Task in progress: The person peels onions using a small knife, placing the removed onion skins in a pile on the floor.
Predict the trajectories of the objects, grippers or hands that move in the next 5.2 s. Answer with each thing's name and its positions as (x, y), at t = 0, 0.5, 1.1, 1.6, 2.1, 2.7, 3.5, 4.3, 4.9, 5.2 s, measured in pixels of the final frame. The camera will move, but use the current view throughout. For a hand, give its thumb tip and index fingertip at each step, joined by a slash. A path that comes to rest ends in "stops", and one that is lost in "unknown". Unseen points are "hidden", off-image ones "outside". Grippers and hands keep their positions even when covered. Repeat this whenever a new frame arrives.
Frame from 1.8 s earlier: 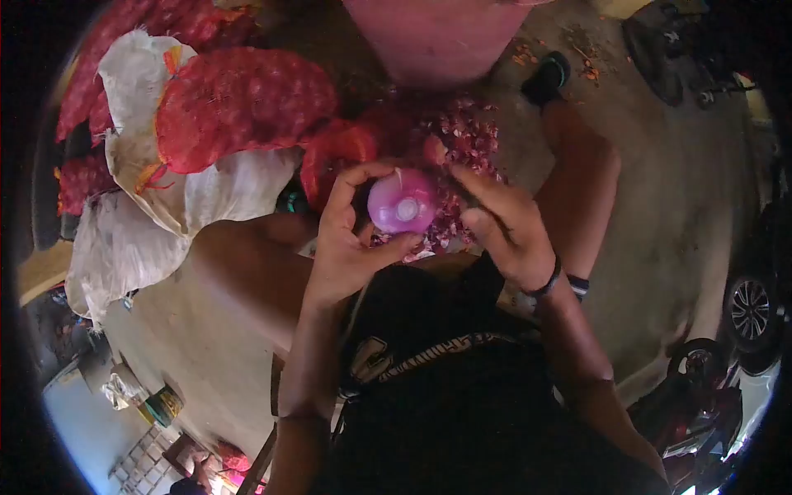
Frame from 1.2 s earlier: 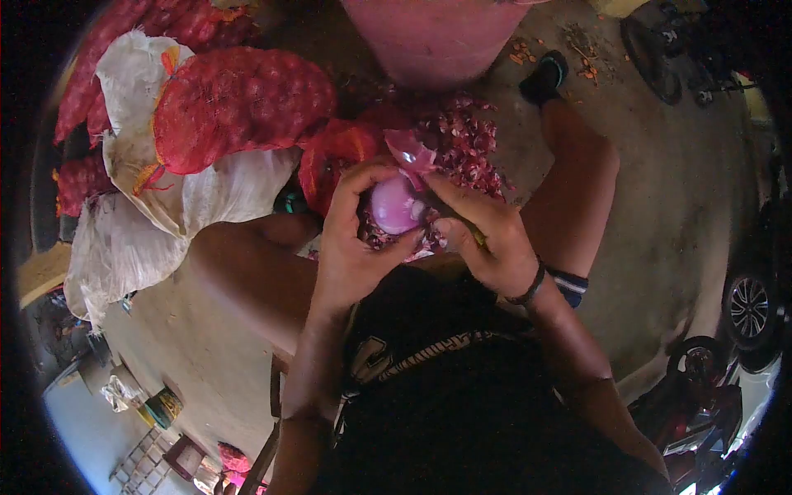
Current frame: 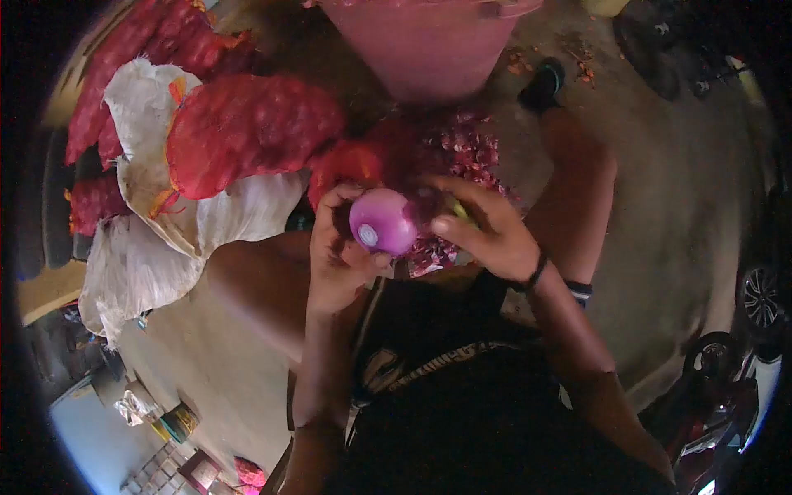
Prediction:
small knife with yellow-green handle: (454, 207) (464, 167) (452, 158) (430, 142) (448, 150) (419, 179) (435, 208) (451, 213) (458, 204) (464, 189)
light purple onion: (384, 222) (342, 200) hidden hidden hidden hidden hidden hidden hidden hidden
dark red onion: hidden hidden hidden hidden hidden (320, 157) (383, 190) (396, 183) (391, 191) (376, 188)
nearly empty red mesh bag: (356, 167) (356, 167) (353, 167) (371, 170) (368, 170) (311, 149) stops
left hand: (392, 258)/(355, 189) (339, 211)/(332, 174) (345, 182)/(352, 181) (386, 184)/(382, 182) (374, 193)/(365, 189) (297, 177)/(309, 141) (379, 205)/(373, 163) (393, 193)/(394, 160) (400, 214)/(385, 169) (375, 212)/(350, 167)
right hand: (437, 224)/(430, 190) (447, 177)/(451, 157) (449, 166)/(443, 145) (430, 155)/(427, 137) (444, 161)/(440, 135) (425, 190)/(407, 152) (425, 217)/(413, 167) (447, 199)/(423, 182) (455, 173)/(434, 157) (451, 152)/(438, 142)

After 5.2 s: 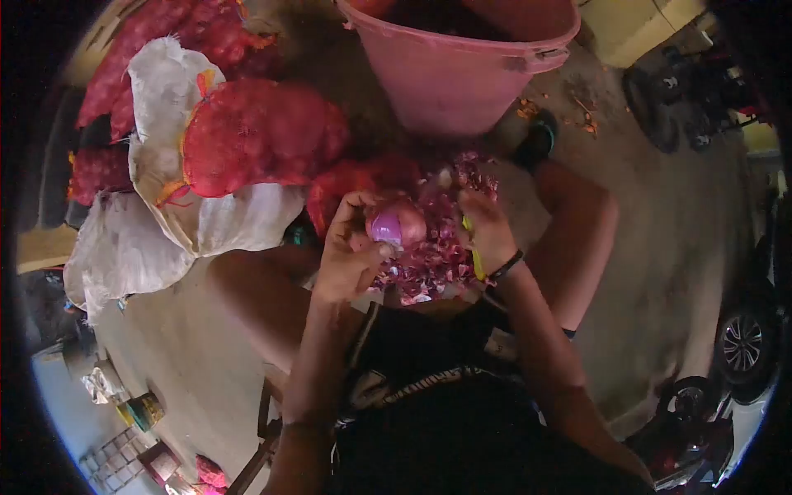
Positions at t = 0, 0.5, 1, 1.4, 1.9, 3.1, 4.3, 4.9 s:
small knife with yellow-green handle: (469, 231) (431, 242) (431, 238) (438, 235) (460, 237) (461, 219) (455, 248) (453, 239)
dark red onion: (396, 224) (390, 213) (390, 211) (392, 214) (380, 226) (399, 245) (409, 234) (410, 244)
left hand: (392, 246)/(375, 200) (401, 231)/(367, 201) (403, 231)/(367, 199) (402, 234)/(371, 197) (369, 234)/(375, 190) (388, 240)/(391, 203) (414, 256)/(401, 202) (412, 270)/(400, 212)
right hand: (462, 196)/(451, 184) (422, 245)/(423, 196) (419, 245)/(425, 192) (434, 231)/(432, 193) (466, 212)/(444, 186) (455, 215)/(455, 184) (454, 262)/(448, 213) (456, 226)/(443, 208)

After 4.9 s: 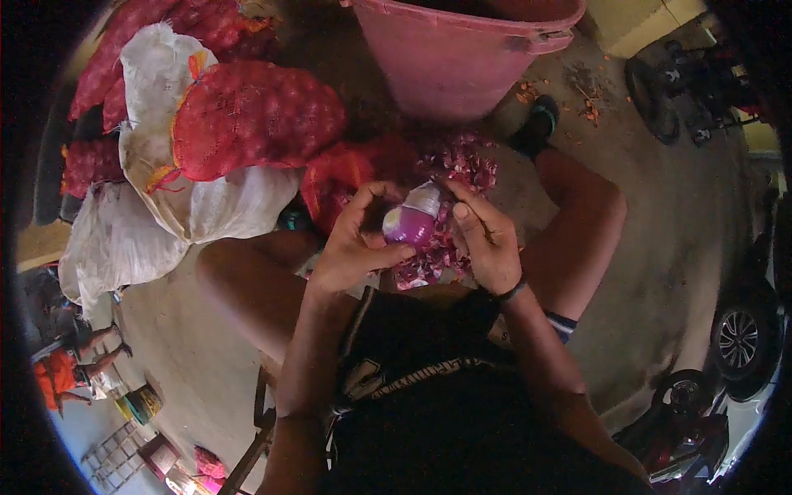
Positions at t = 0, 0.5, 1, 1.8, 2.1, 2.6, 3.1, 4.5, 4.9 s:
small knife with yellow-green handle: (454, 219) (467, 241) (454, 227) (447, 230) (488, 231) (445, 237) (452, 224) (445, 239) (473, 234)
dark red onion: (408, 224) (414, 214) (409, 217) (403, 209) (405, 214) (400, 201) (402, 202) (392, 206) (402, 208)
left hand: (410, 252)/(398, 190) (414, 238)/(407, 182) (409, 238)/(405, 187) (414, 233)/(395, 172) (387, 239)/(396, 179) (403, 220)/(379, 179) (403, 230)/(378, 176) (406, 235)/(373, 176) (396, 239)/(376, 178)
right hand: (457, 206)/(444, 187) (469, 229)/(451, 192) (460, 219)/(455, 191) (446, 237)/(438, 202) (497, 200)/(481, 169) (434, 244)/(437, 189) (450, 231)/(446, 188) (433, 245)/(430, 196) (475, 213)/(461, 178)

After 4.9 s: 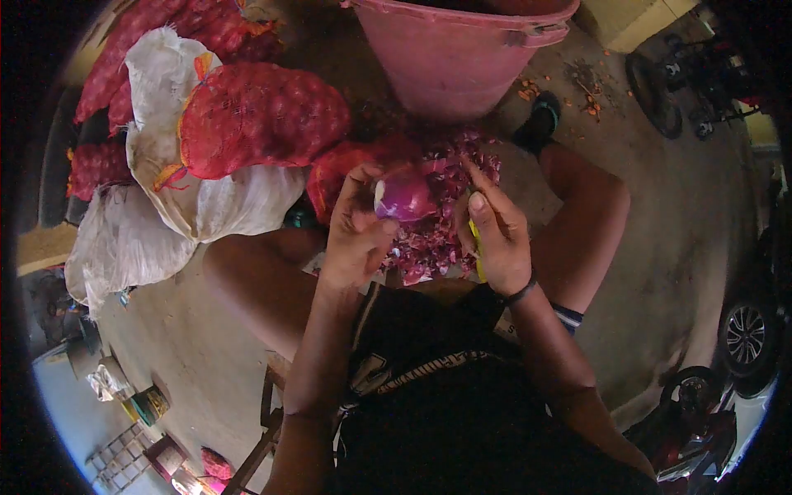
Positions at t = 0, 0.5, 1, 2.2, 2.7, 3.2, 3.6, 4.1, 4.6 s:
small knife with yellow-green handle: (473, 220) (437, 224) (452, 222) (446, 223) (446, 224) (446, 225) (445, 224) (452, 223) (467, 208)
left hand: (397, 226)/(377, 168) (389, 209)/(373, 163) (376, 215)/(377, 162) (404, 218)/(366, 164) (394, 212)/(376, 161) (382, 206)/(375, 162) (379, 200)/(377, 158) (383, 201)/(381, 161) (387, 214)/(399, 166)
right hand: (474, 198)/(460, 166) (426, 238)/(426, 177) (451, 216)/(440, 179) (430, 229)/(428, 180) (435, 236)/(436, 178) (437, 233)/(435, 180) (435, 232)/(431, 179) (442, 228)/(437, 177) (463, 204)/(460, 167)

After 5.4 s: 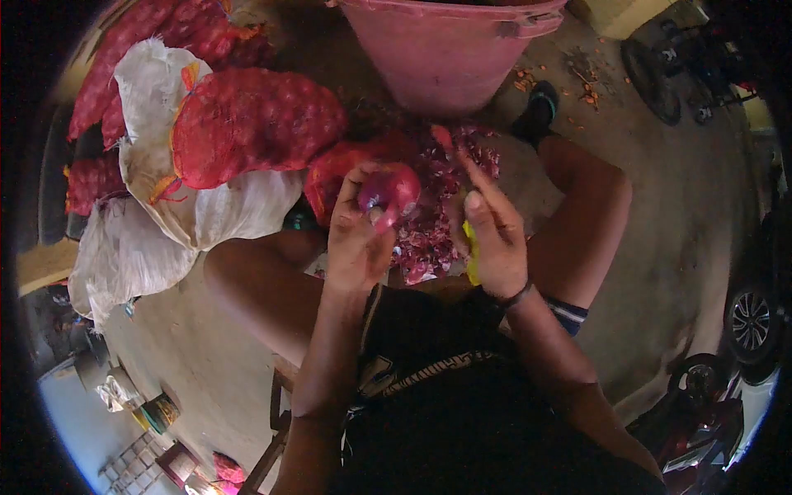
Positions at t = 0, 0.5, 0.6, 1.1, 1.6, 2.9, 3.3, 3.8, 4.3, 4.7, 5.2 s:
small knife with yellow-green handle: (468, 217) (447, 224) (448, 216) (518, 182) (456, 208) (441, 216) (425, 224) (473, 210) (498, 178) (448, 204) (446, 210)
dark red onion: (389, 193) (390, 189) (389, 191) (400, 198) (391, 187) (391, 202) (391, 206) (403, 233) (390, 216) (402, 207) (403, 205)
left hand: (386, 210)/(371, 163) (396, 208)/(378, 166) (389, 210)/(380, 164) (366, 203)/(385, 165) (378, 196)/(383, 163) (363, 195)/(395, 172) (365, 193)/(397, 177) (392, 276)/(408, 193) (386, 256)/(387, 173) (396, 240)/(392, 163) (399, 237)/(391, 165)
right hand: (464, 204)/(456, 170) (434, 237)/(435, 179) (443, 229)/(438, 178) (535, 153)/(515, 123) (453, 221)/(443, 190) (434, 228)/(427, 175) (429, 233)/(409, 186) (477, 212)/(454, 178) (492, 168)/(486, 140) (444, 212)/(427, 179) (446, 223)/(427, 176)

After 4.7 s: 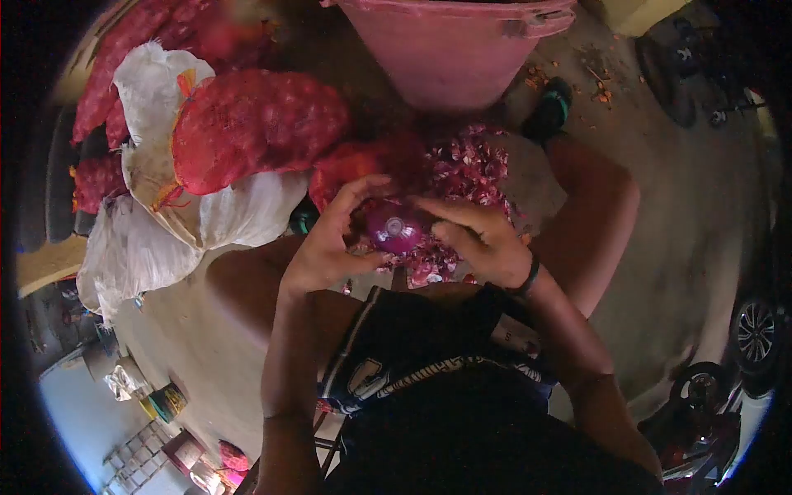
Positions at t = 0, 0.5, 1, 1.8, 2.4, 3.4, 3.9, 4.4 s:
small knife with yellow-green handle: (443, 223) (440, 231) (448, 210) (438, 185) (456, 175) (443, 193) (447, 193) (408, 197)
pinkish red onion: hidden hidden hidden hidden hidden hidden (324, 188) (358, 159)
nearly empty red mesh bag: (360, 168) (360, 168) (360, 168) (369, 167) (390, 157) (382, 189) (356, 178) (337, 192)
left hand: (389, 259)/(386, 178) (391, 258)/(385, 181) (402, 251)/(385, 177) (337, 188)/(336, 185) (406, 157)/(406, 147) (388, 202)/(387, 196) (332, 195)/(330, 187) (338, 166)/(354, 146)
right hand: (438, 232)/(423, 195) (439, 246)/(421, 195) (449, 216)/(439, 178) (443, 199)/(435, 168) (446, 180)/(448, 154) (440, 207)/(440, 179) (441, 204)/(442, 173) (411, 216)/(404, 170)

